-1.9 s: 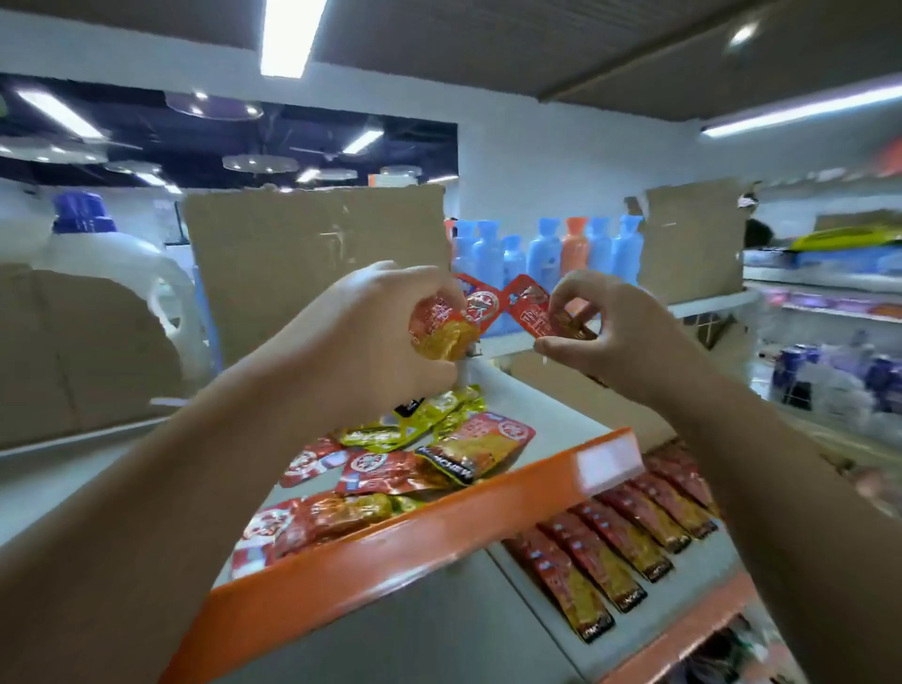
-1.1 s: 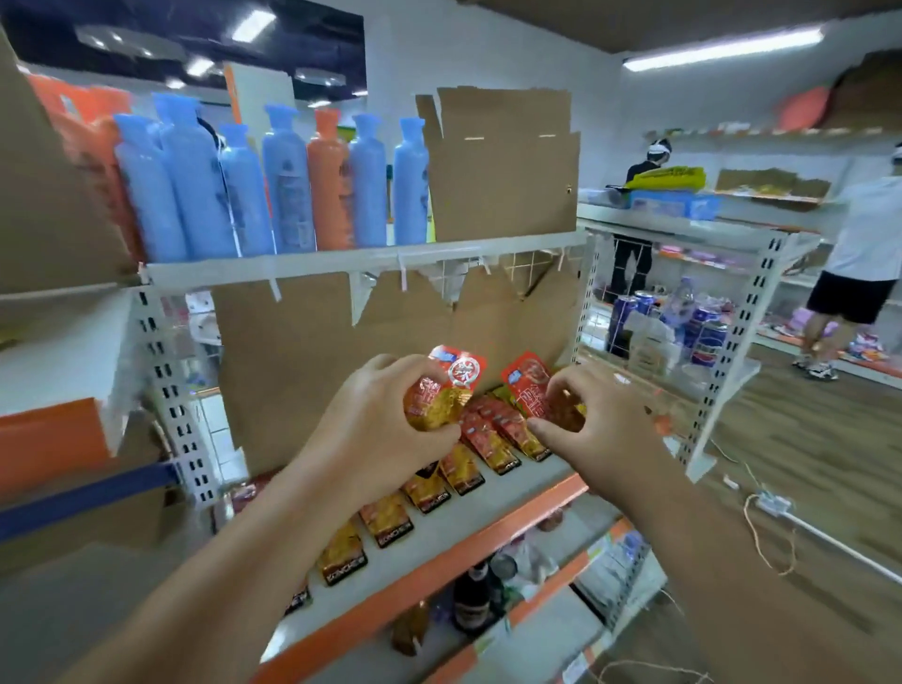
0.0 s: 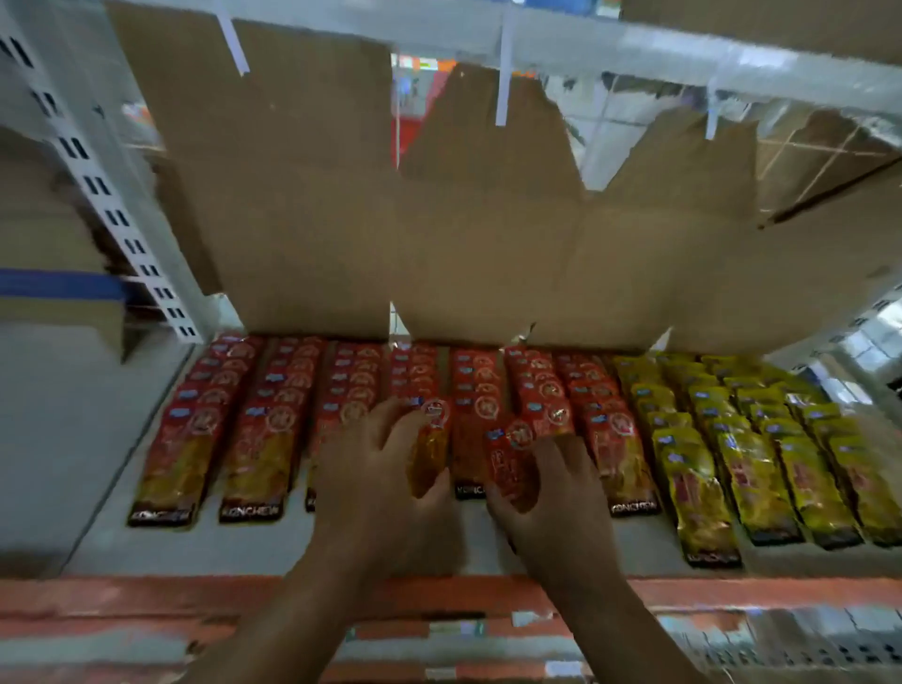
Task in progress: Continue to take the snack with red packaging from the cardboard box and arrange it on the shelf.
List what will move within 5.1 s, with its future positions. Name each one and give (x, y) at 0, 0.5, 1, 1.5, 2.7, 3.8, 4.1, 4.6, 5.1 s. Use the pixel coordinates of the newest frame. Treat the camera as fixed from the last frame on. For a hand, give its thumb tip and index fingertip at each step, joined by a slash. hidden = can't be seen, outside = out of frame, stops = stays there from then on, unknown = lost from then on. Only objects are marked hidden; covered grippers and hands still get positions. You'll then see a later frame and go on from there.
red snack packet: (427, 444) (435, 455) (428, 458) (433, 464) (424, 452) (445, 494) (445, 494) hidden hidden
red snack packet: (513, 460) (519, 459) (514, 462) (516, 460) (476, 448) (506, 518) (506, 518) hidden hidden
left hand: (449, 473)/(424, 419) (452, 469)/(421, 436) (451, 463)/(415, 436) (453, 476)/(423, 440) (437, 480)/(430, 448) (402, 412)/(364, 355) outside unknown
right hand: (487, 482)/(521, 443) (493, 488)/(518, 453) (492, 489)/(520, 460) (492, 486)/(520, 452) (449, 452)/(495, 426) (414, 401)/(417, 360) (123, 83)/outside unknown

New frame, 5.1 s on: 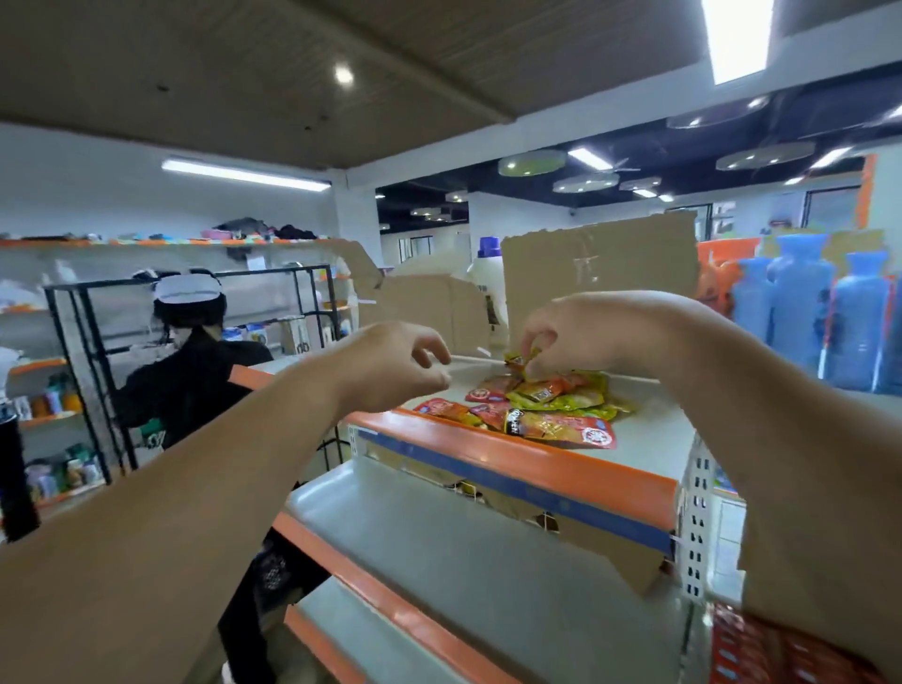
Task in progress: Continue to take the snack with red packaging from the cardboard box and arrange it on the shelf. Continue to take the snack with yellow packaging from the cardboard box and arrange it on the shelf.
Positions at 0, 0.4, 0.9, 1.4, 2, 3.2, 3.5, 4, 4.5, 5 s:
red snack packet: (448, 412) (448, 412) (456, 411) (449, 390) (419, 380) (416, 374) (417, 371) (418, 367) (433, 326) (588, 354)
red snack packet: (493, 389) (493, 389) (493, 389) (496, 390) (510, 384) (455, 381) (460, 386) (463, 379) (478, 342) (695, 385)
left hand: (455, 377)/(453, 366) (442, 385)/(447, 378) (437, 411)/(447, 396) (429, 377)/(444, 381) (438, 381)/(441, 376) (420, 380)/(437, 366) (422, 375)/(440, 360) (423, 369)/(438, 356) (430, 342)/(441, 323) (568, 388)/(607, 345)
right hand: (523, 370)/(520, 358) (491, 341)/(492, 339) (467, 348)/(473, 344) (477, 384)/(485, 379) (480, 383)/(512, 375) (466, 372)/(445, 375) (441, 375)/(469, 373) (451, 390)/(457, 375) (475, 356)/(478, 340) (673, 412)/(683, 385)

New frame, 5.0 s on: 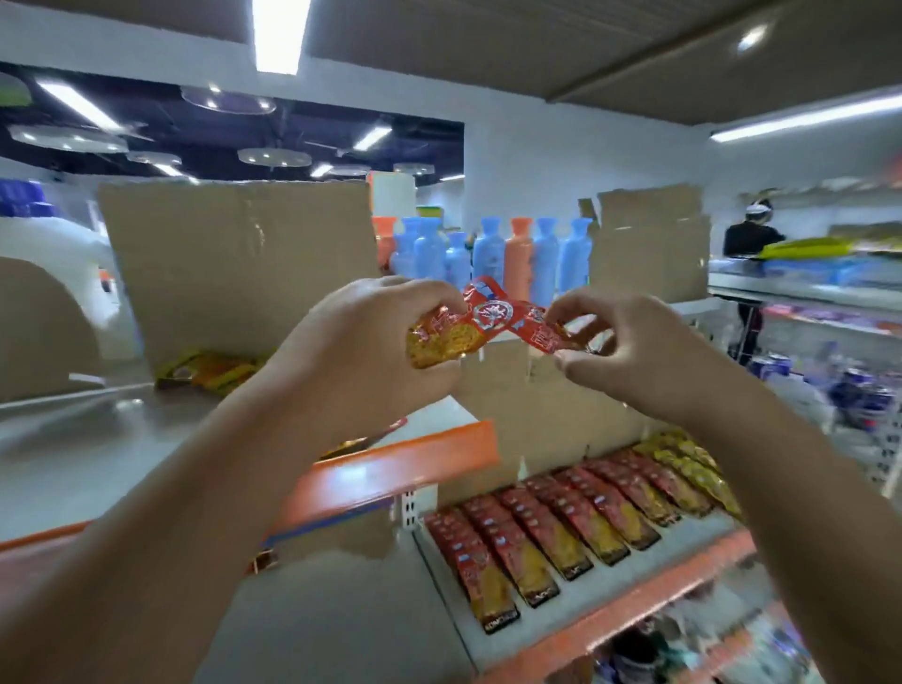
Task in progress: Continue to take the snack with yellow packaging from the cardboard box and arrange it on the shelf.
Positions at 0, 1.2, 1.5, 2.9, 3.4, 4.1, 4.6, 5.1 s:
red snack packet: (457, 324) (632, 450) (653, 502) (656, 526) stops
red snack packet: (547, 331) (698, 466) (679, 500) (654, 511) (657, 508) (655, 510) (653, 510) (661, 506)
left hand: (459, 366)/(466, 311) (646, 466)/(626, 438) (669, 513)/(644, 485) (676, 539)/(644, 518) stops
right hand: (547, 358)/(544, 333) (693, 474)/(697, 449) (671, 501)/(680, 483) (655, 512)/(658, 492) (660, 504)/(658, 492) (658, 506)/(658, 492) (656, 515)/(657, 491) (665, 503)/(665, 494)

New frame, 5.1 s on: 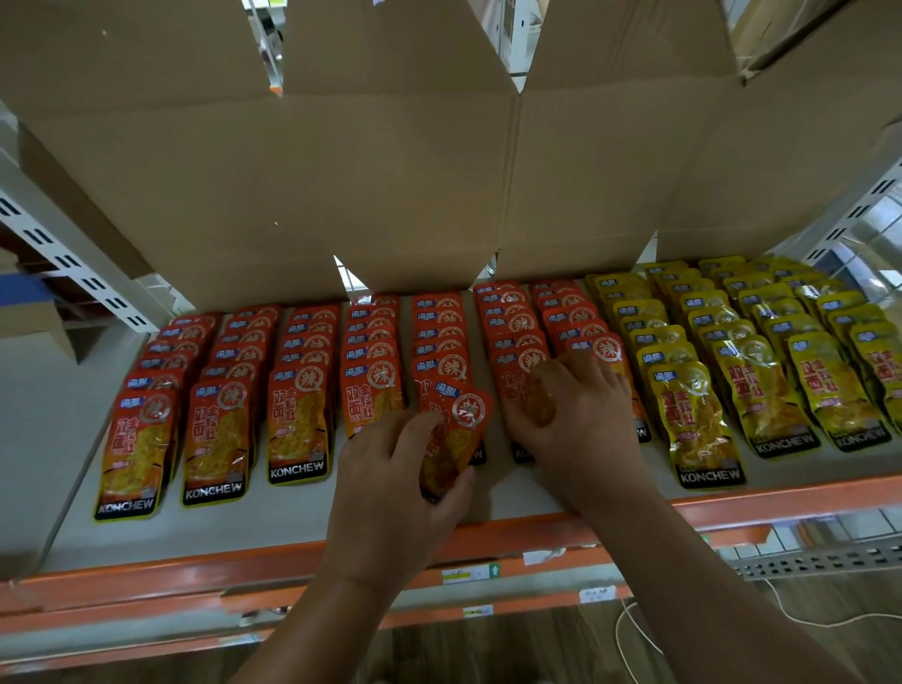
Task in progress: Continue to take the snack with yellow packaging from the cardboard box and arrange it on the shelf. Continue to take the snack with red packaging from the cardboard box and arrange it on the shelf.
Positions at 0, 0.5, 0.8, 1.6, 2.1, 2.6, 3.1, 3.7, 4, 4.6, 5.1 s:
red snack packet: (450, 437) (536, 454) (607, 428) (597, 389) (596, 391) (601, 386) (606, 413) (606, 413) (606, 413) (606, 413) hidden
left hand: (470, 473)/(433, 419) (555, 504)/(527, 436) (622, 489)/(601, 424) (617, 486)/(593, 424) (616, 488)/(597, 426) (614, 486)/(591, 424) (636, 497)/(617, 436) (633, 499)/(610, 446) (633, 499)/(611, 447) (596, 460)/(583, 409) (103, 397)/outside
right hand: (505, 401)/(534, 380) (549, 456)/(564, 422) (597, 450)/(636, 396) (583, 409)/(631, 355) (579, 405)/(629, 358) (596, 386)/(629, 362) (597, 343)/(575, 320) (591, 347)/(584, 341) (589, 345)/(582, 337) (574, 348)/(573, 338) (121, 404)/(160, 243)

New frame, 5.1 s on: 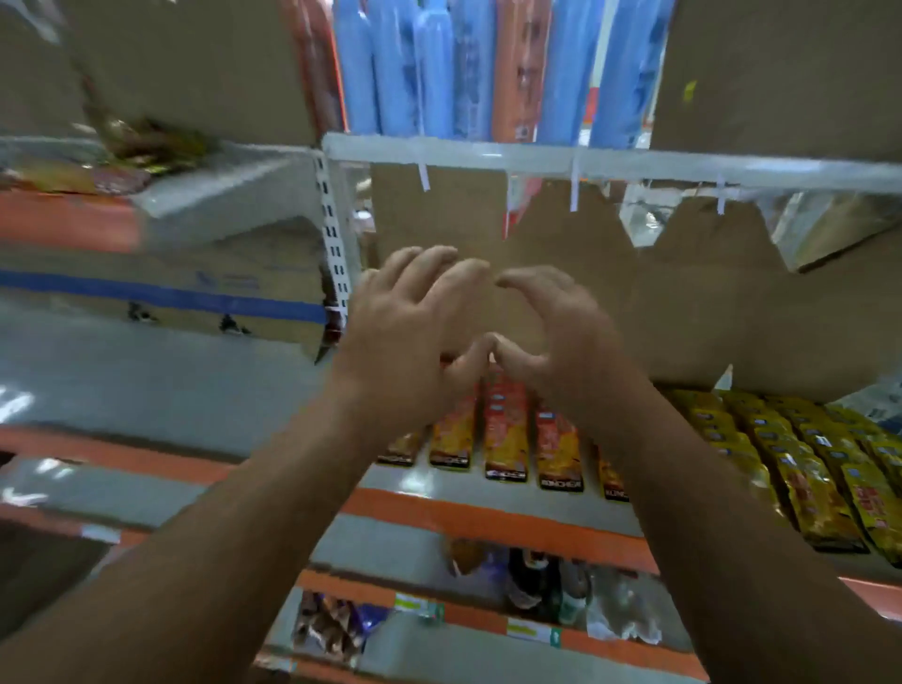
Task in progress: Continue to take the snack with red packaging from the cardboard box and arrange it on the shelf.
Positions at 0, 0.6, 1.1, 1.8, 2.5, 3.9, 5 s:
red snack packet: hidden hidden hidden hidden (81, 132) (17, 150) outside
left hand: (485, 335)/(470, 267) outside outside (69, 117)/(77, 122) (57, 141)/(81, 144) outside/(35, 144) outside
right hand: (489, 338)/(498, 291) outside outside (39, 76)/(67, 83) (66, 97)/(84, 95) (29, 134)/(74, 129) (40, 154)/(77, 141)

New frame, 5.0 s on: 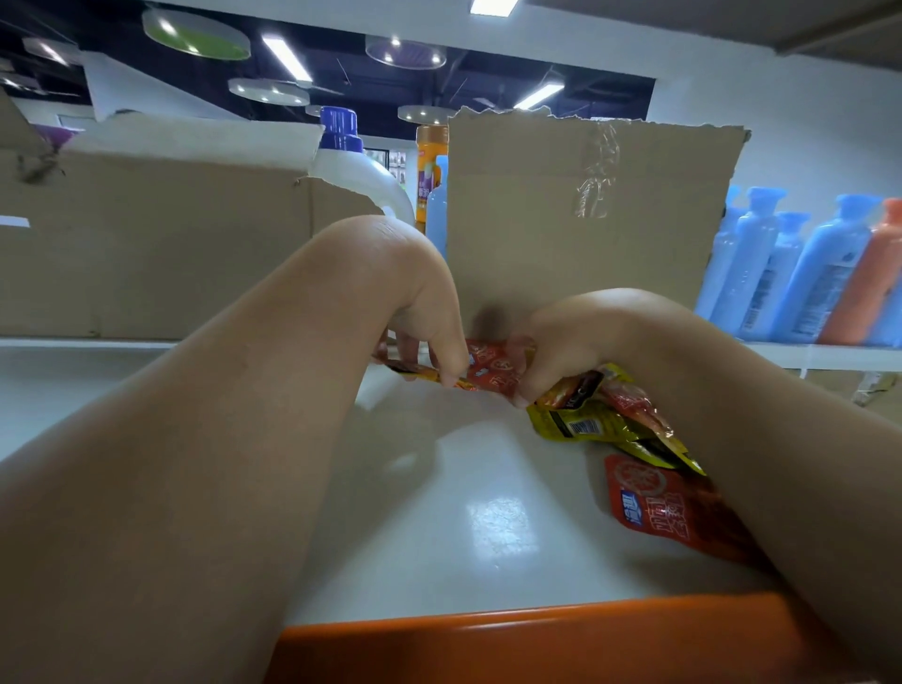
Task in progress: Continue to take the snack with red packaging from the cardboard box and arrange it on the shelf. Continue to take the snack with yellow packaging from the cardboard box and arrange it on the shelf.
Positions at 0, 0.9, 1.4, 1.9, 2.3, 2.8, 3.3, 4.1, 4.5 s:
red snack packet: (430, 367) (590, 317) outside outside outside (890, 679) outside outside outside
red snack packet: (519, 372) (682, 283) outside outside outside outside outside (892, 668) (885, 670)
left hand: (448, 380)/(431, 371) (587, 344)/(569, 317) outside outside outside outside/(872, 670) outside/(835, 671) outside/(826, 665) outside/(828, 666)
right hand: (511, 409)/(524, 381) (671, 299)/(675, 289) outside outside outside outside outside/(896, 655) outside/(889, 657) outside/(883, 659)

